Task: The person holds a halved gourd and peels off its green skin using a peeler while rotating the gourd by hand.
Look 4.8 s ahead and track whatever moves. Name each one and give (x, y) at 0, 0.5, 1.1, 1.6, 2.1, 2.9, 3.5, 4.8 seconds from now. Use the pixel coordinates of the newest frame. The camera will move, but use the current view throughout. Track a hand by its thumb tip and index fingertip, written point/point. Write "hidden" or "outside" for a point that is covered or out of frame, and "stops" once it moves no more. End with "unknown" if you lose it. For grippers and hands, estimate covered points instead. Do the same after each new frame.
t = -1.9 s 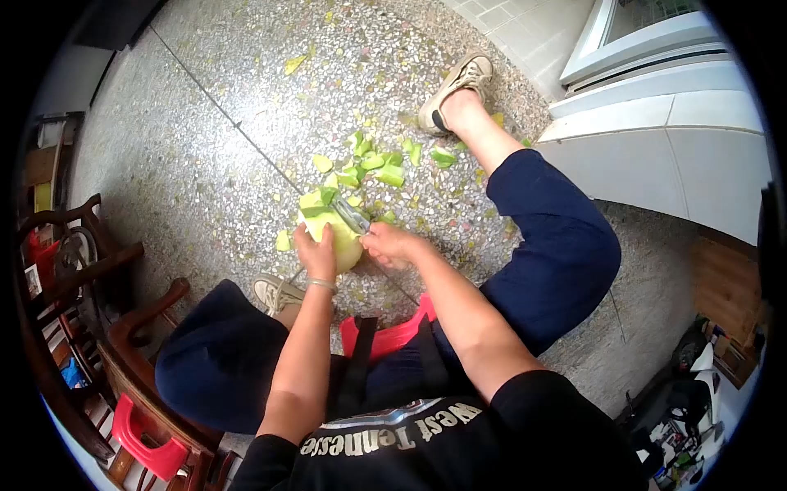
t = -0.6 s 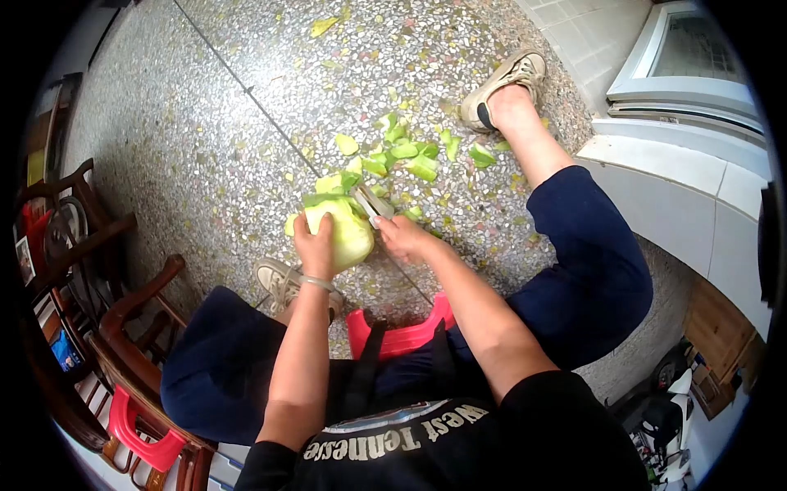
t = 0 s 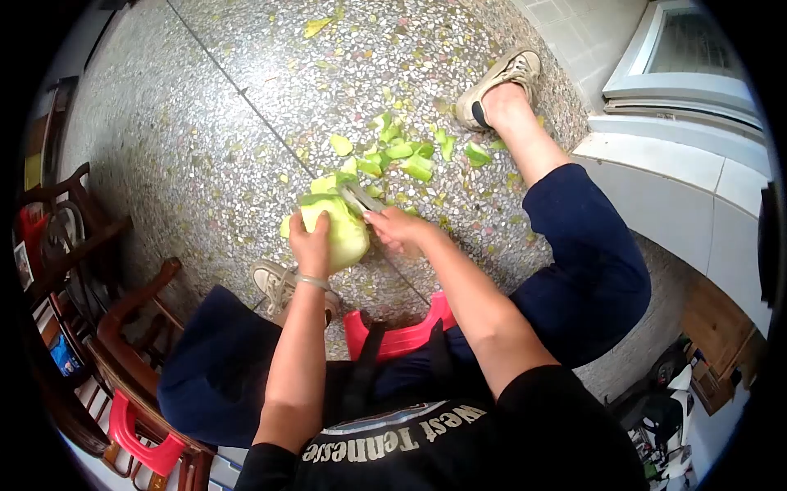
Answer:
metal peeler: (362, 201) (362, 199) (374, 226) (373, 223) (375, 201) (367, 223) (375, 228) (371, 206)
right hand: (366, 211)/(381, 231) (365, 212)/(375, 235) (395, 252)/(400, 248) (399, 249)/(398, 245) (400, 215)/(404, 209) (382, 250)/(384, 247) (386, 255)/(390, 249) (381, 218)/(386, 236)

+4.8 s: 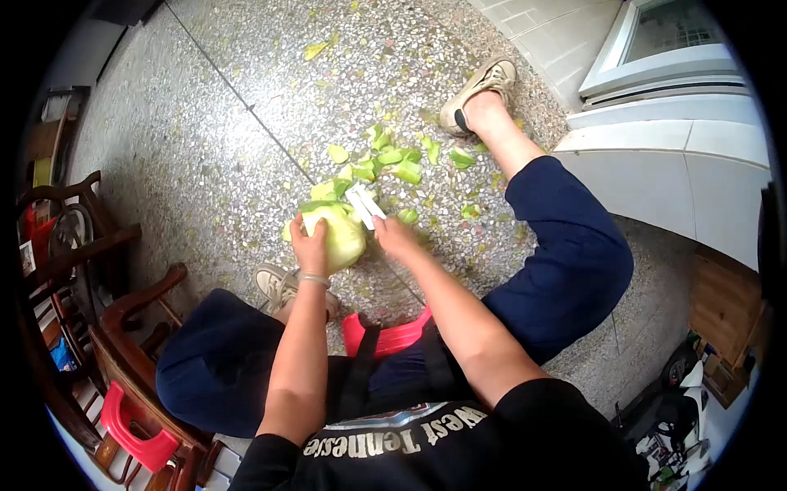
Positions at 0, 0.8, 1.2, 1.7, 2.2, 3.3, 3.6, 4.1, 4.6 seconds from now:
metal peeler: (365, 206) (353, 204) (357, 210) (399, 197) (331, 227) (338, 202) (354, 192) (345, 211) (376, 206)
left hand: (319, 219)/(304, 212) (319, 216)/(305, 209) (321, 221)/(305, 212) (323, 223)/(303, 220) (347, 238)/(325, 228) (336, 220)/(321, 214) (339, 221)/(323, 216) (340, 230)/(323, 223) (348, 240)/(326, 232)
right hand: (374, 216)/(380, 235) (361, 209)/(369, 232) (366, 221)/(374, 242) (395, 224)/(401, 219) (368, 235)/(364, 226) (370, 208)/(371, 202) (373, 215)/(376, 208) (374, 230)/(373, 223) (397, 231)/(394, 220)

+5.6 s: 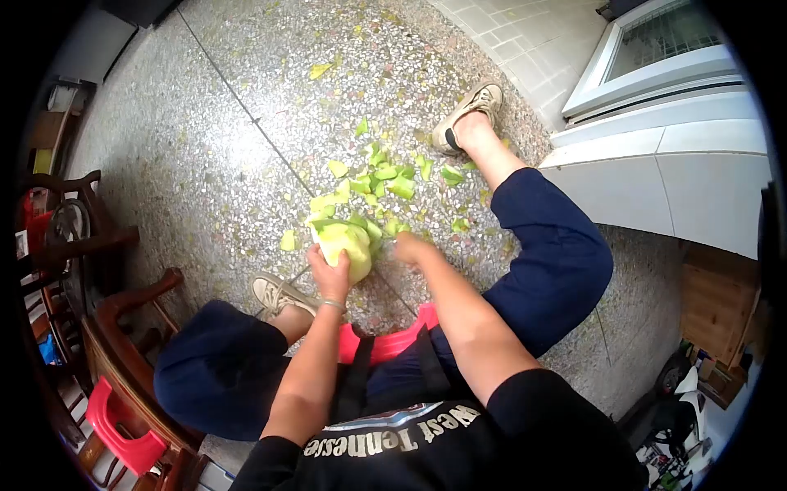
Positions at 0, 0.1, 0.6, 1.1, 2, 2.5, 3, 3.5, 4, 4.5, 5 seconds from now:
metal peeler: (384, 239) (385, 240) (350, 219) (371, 230) (344, 225) (369, 229) (327, 225) (348, 204) (361, 206) (340, 220) (356, 207)
right hand: (399, 256)/(399, 253) (397, 249)/(395, 244) (375, 233)/(374, 232) (388, 258)/(382, 256) (374, 235)/(374, 237) (389, 256)/(389, 254) (357, 227)/(356, 226) (378, 218)/(376, 215) (379, 219)/(378, 215) (371, 224)/(370, 224) (377, 241)/(378, 237)

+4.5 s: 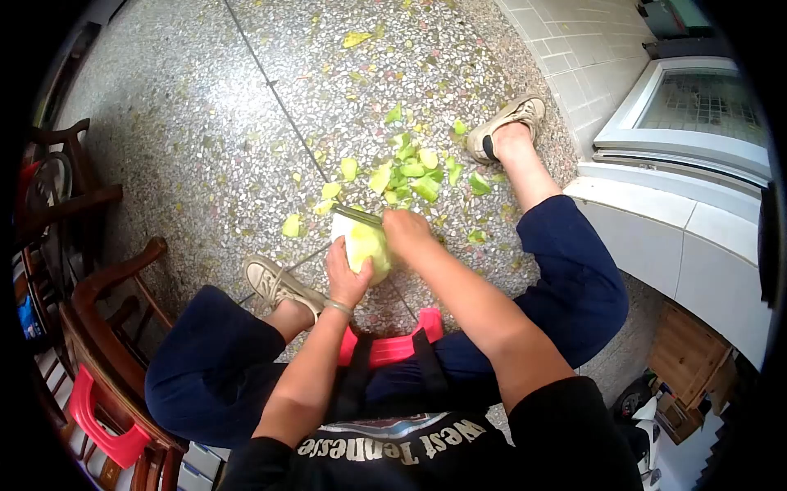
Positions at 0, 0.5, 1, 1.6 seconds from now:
metal peeler: (358, 216) (380, 207) (367, 219) (408, 213)
right hand: (392, 227)/(390, 225) (398, 248)/(399, 243) (396, 238)/(395, 234) (400, 252)/(398, 242)

